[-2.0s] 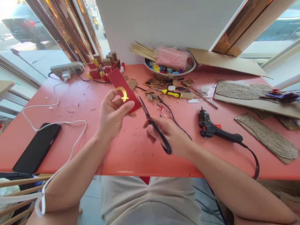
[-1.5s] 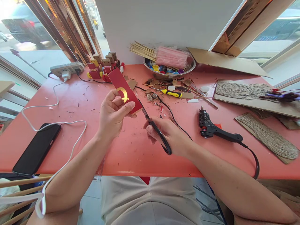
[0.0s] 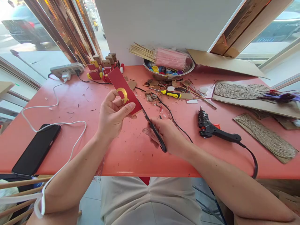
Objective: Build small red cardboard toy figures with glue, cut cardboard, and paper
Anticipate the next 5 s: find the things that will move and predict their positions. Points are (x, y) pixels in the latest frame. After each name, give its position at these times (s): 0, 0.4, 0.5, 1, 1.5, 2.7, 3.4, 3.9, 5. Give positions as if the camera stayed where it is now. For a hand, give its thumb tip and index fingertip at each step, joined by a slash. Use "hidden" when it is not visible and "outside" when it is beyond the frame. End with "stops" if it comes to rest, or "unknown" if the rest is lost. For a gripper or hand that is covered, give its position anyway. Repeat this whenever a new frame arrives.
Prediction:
red and brown cardboard strip: (125, 91) (125, 92) (129, 95) (130, 96) (131, 96) (135, 104) stops
left hand: (140, 105)/(124, 95) (140, 107)/(126, 96) (144, 109)/(130, 98) (145, 111)/(131, 100) (144, 112)/(131, 100) (147, 108)/(137, 111) (148, 107)/(137, 109) stops
right hand: (134, 125)/(151, 134) (136, 126)/(150, 133) (137, 126)/(151, 132) (137, 126)/(149, 132) (132, 127)/(148, 133) (135, 127)/(145, 133) (132, 130)/(143, 134) stops

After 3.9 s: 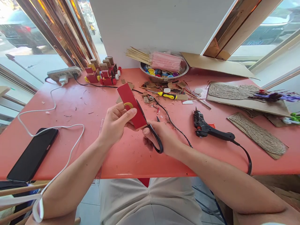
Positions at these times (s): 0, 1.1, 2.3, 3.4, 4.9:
red and brown cardboard strip: (132, 106) (133, 106) (141, 111) (140, 107) (133, 127)
black scissors: (150, 128) (150, 126) (178, 97) (178, 95) (160, 114)
left hand: (145, 110)/(135, 113) (145, 108)/(135, 112) (138, 112)/(131, 115) (134, 110)/(132, 107) (149, 117)/(143, 119)
right hand: (131, 130)/(138, 133) (131, 130)/(140, 133) (155, 104)/(167, 107) (155, 100)/(167, 105) (140, 124)/(154, 124)

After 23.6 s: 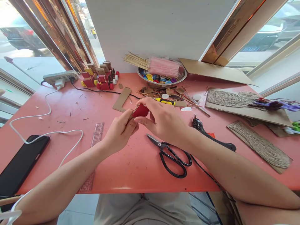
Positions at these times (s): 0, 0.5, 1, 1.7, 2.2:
left hand: (142, 115)/(130, 125) (135, 122)/(130, 126) (136, 121)/(129, 127) (135, 120)/(131, 128) (139, 120)/(134, 128)
right hand: (132, 115)/(134, 109) (133, 117)/(135, 105) (132, 116)/(135, 113) (133, 110)/(135, 119) (130, 108)/(142, 120)

